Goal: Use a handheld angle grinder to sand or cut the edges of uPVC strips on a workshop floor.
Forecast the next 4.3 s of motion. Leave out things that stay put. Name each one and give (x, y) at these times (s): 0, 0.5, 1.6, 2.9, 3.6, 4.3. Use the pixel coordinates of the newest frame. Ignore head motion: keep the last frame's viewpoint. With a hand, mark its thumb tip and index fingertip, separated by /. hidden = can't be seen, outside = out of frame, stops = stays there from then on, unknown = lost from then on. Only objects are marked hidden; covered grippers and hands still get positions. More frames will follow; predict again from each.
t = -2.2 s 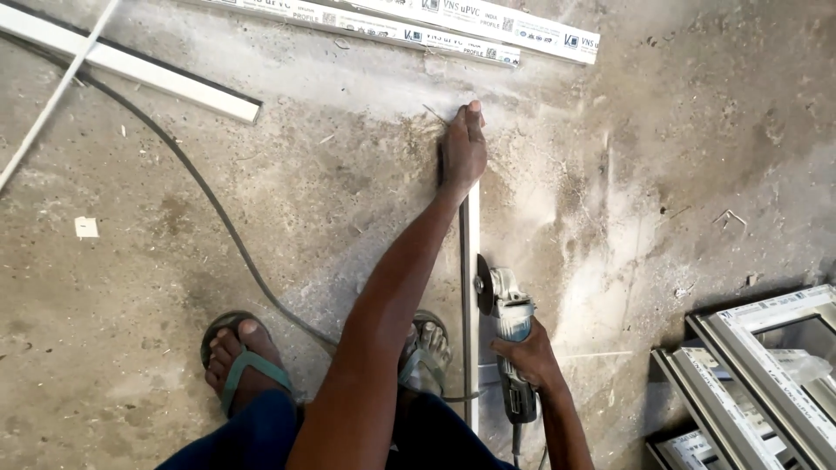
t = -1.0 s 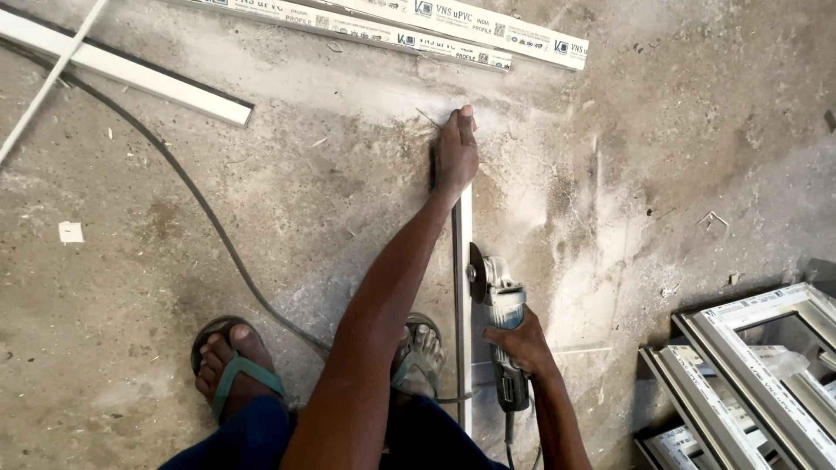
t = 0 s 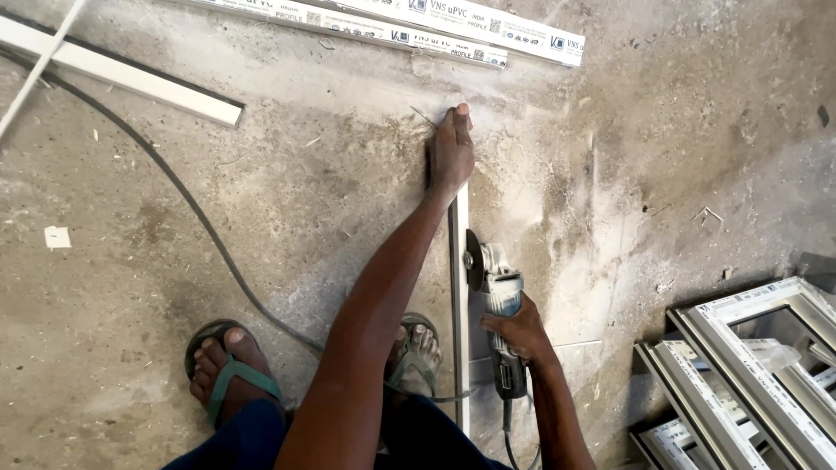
angle grinder: (503, 303) (502, 297) (501, 286) (505, 297) (504, 337) (537, 346)
right hand: (482, 320)/(493, 302) (481, 316)/(492, 300) (482, 306)/(493, 285) (486, 316)/(500, 296) (487, 362)/(502, 338) (515, 367)/(528, 343)

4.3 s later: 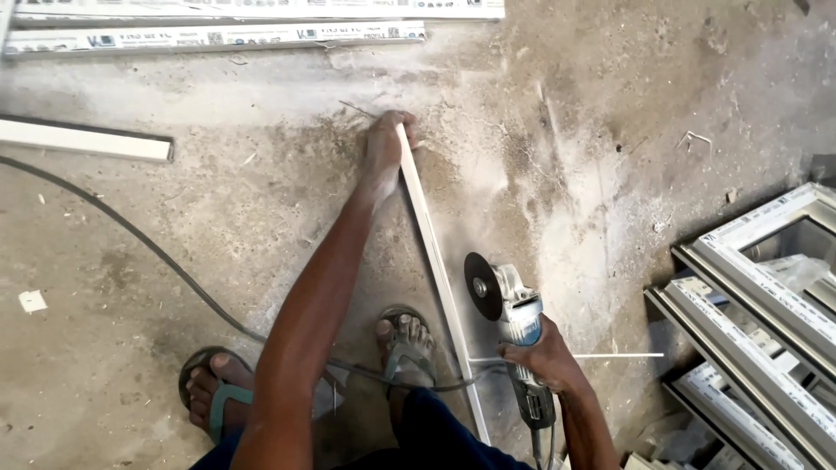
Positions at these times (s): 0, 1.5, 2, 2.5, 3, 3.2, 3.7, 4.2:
angle grinder: (520, 329) (540, 335) (581, 339) (659, 342) (622, 332) (611, 322) (592, 331) (573, 324)
long white uPVC strip: (440, 281) (440, 308) (442, 283) (257, 51) (312, 98) (312, 98) (340, 110) (427, 142)
left hand: (393, 116)/(409, 118) (369, 209)/(358, 207) (446, 258)/(419, 239) outside (278, 137)/(265, 129) (306, 133)/(268, 112) (328, 131)/(313, 137) (418, 191)/(415, 191)
right hand: (500, 354)/(512, 327) (521, 352)/(529, 329) (560, 344)/(560, 327) (637, 347)/(634, 313) (607, 337)/(600, 313) (594, 335)/(583, 313) (575, 341)/(571, 323) (566, 335)/(560, 311)

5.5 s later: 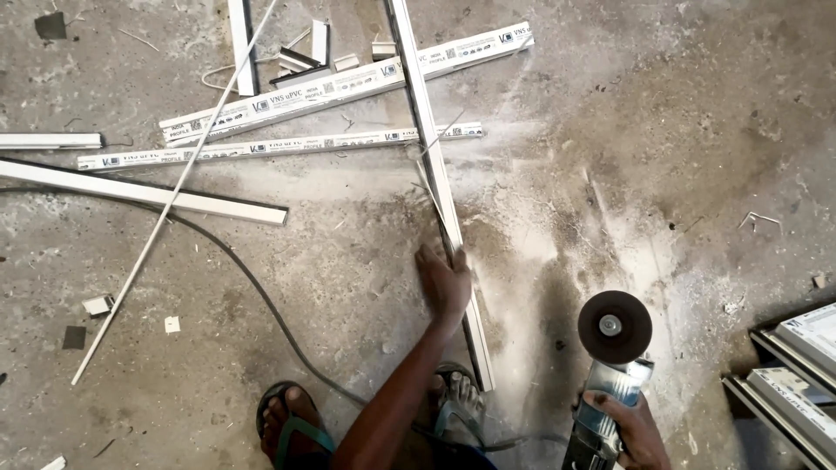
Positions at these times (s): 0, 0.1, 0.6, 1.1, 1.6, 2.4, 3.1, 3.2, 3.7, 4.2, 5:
angle grinder: (611, 388) (612, 390) (606, 401) (589, 406) (586, 408) (563, 421) (562, 421) (560, 422) (556, 419) (557, 418) (550, 413)
long white uPVC strip: (438, 176) (437, 179) (446, 179) (451, 173) (449, 172) (449, 199) (454, 205) stops
left hand: (462, 251)/(428, 239) (480, 271)/(432, 252) (477, 236)/(467, 226) (473, 206)/(481, 217) (470, 207)/(479, 212) (463, 206)/(472, 215) (467, 204)/(468, 207) (467, 206)/(467, 208) (467, 206)/(464, 214) (468, 208)/(464, 218) (468, 208)/(471, 221)
right hand: (594, 395)/(593, 382) (596, 397)/(596, 383) (588, 407)/(593, 395) (571, 417)/(581, 400) (564, 422)/(575, 404) (548, 442)/(556, 415) (542, 443)/(552, 414) (540, 444)/(551, 417) (538, 444)/(547, 415) (539, 440)/(547, 412) (532, 437)/(545, 412)

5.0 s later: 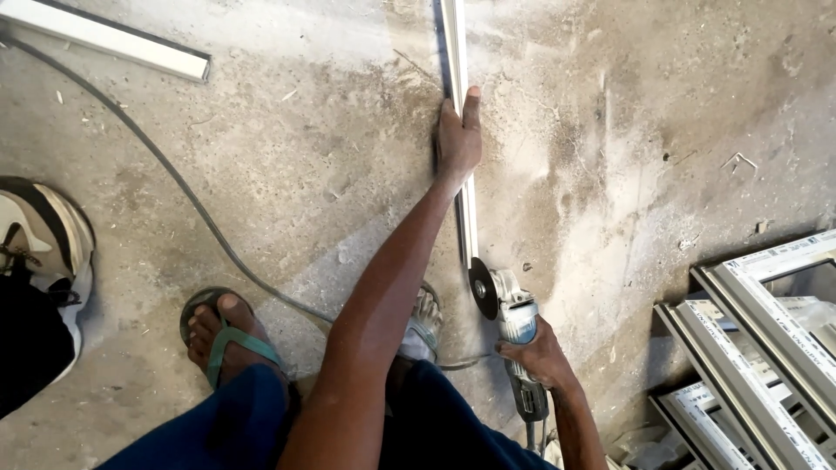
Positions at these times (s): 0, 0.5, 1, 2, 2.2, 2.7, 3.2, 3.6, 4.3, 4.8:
angle grinder: (517, 329) (522, 316) (532, 325) (536, 336) (534, 336) (529, 330) (526, 325) (527, 322) (532, 328) (541, 336)
long white uPVC strip: (458, 81) (460, 79) (462, 73) (462, 79) (458, 78) (465, 77) (467, 78) (468, 78) (466, 82) (477, 91)
left hand: (476, 91)/(471, 109) (478, 91)/(474, 110) (477, 86)/(484, 103) (478, 69)/(478, 73) (475, 70)/(463, 83) (474, 70)/(458, 76) (480, 70)/(467, 82) (479, 70)/(461, 78) (486, 72)/(454, 75) (490, 82)/(465, 81)
right hand: (497, 350)/(511, 326) (502, 340)/(514, 316) (510, 347)/(521, 322) (517, 359)/(525, 332) (513, 357)/(522, 331) (508, 355)/(518, 326) (505, 346)/(515, 321) (506, 343)/(514, 318) (511, 349)/(518, 326) (520, 356)/(526, 334)

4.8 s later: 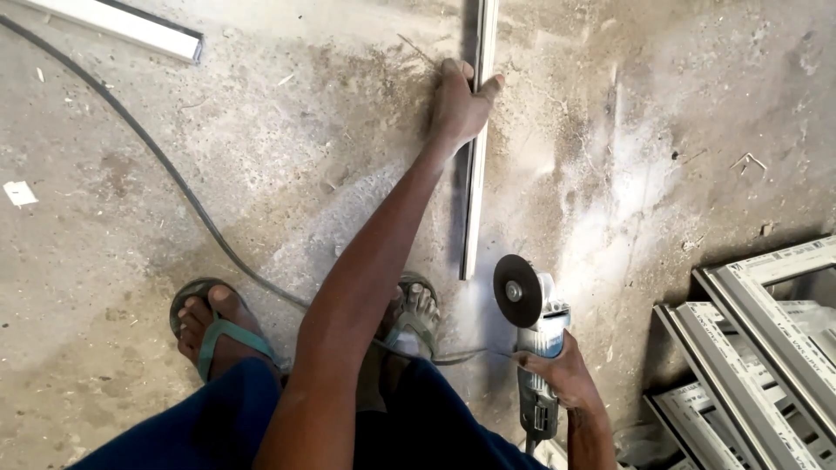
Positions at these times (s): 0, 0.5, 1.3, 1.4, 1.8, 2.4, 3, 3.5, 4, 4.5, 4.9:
angle grinder: (539, 339) (524, 335) (516, 336) (517, 336) (515, 335) (514, 330) (516, 324) (517, 322) (515, 313) (555, 343) (545, 343)
long white uPVC strip: (482, 85) (471, 80) (474, 80) (474, 80) (474, 79) (472, 78) (474, 77) (471, 75) (471, 74) (471, 70) (465, 64)
left hand: (496, 76)/(469, 73) (481, 61)/(474, 80) (485, 62)/(478, 84) (485, 62)/(477, 83) (483, 61)/(471, 77) (482, 61)/(470, 72) (483, 60)/(465, 64) (482, 63)/(463, 67) (481, 63)/(463, 68) (464, 46)/(487, 63) (446, 44)/(484, 73)
right hand: (518, 359)/(524, 336) (503, 354)/(516, 330) (495, 356)/(509, 329) (495, 355)/(510, 329) (492, 354)/(507, 329) (492, 348)/(509, 321) (492, 344)/(511, 314) (494, 339)/(512, 313) (493, 332)/(512, 308) (533, 359)/(542, 335) (521, 357)/(537, 331)

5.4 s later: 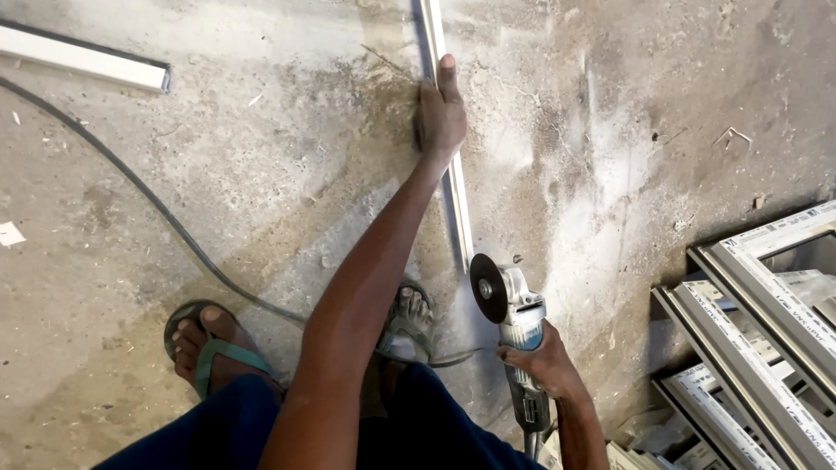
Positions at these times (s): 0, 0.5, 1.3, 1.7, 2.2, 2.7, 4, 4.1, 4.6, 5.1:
angle grinder: (521, 336) (520, 331) (518, 324) (516, 321) (513, 315) (511, 313) (506, 306) (506, 304) stops
left hand: (448, 66)/(451, 98) (453, 62)/(436, 83) (451, 62)/(442, 83) (451, 58)/(443, 80) (448, 60)/(441, 79) (449, 59)/(442, 78) (451, 64)/(451, 85) (451, 64)/(448, 83) (453, 65)/(439, 80) (452, 64)/(438, 79)
right hand: (501, 356)/(511, 330) (499, 353)/(511, 328) (497, 344)/(508, 319) (495, 341)/(507, 316) (492, 338)/(505, 313) (490, 335)/(504, 312) (487, 328)/(500, 302) (488, 327)/(498, 301) (485, 324)/(497, 300) (485, 320)/(497, 295)

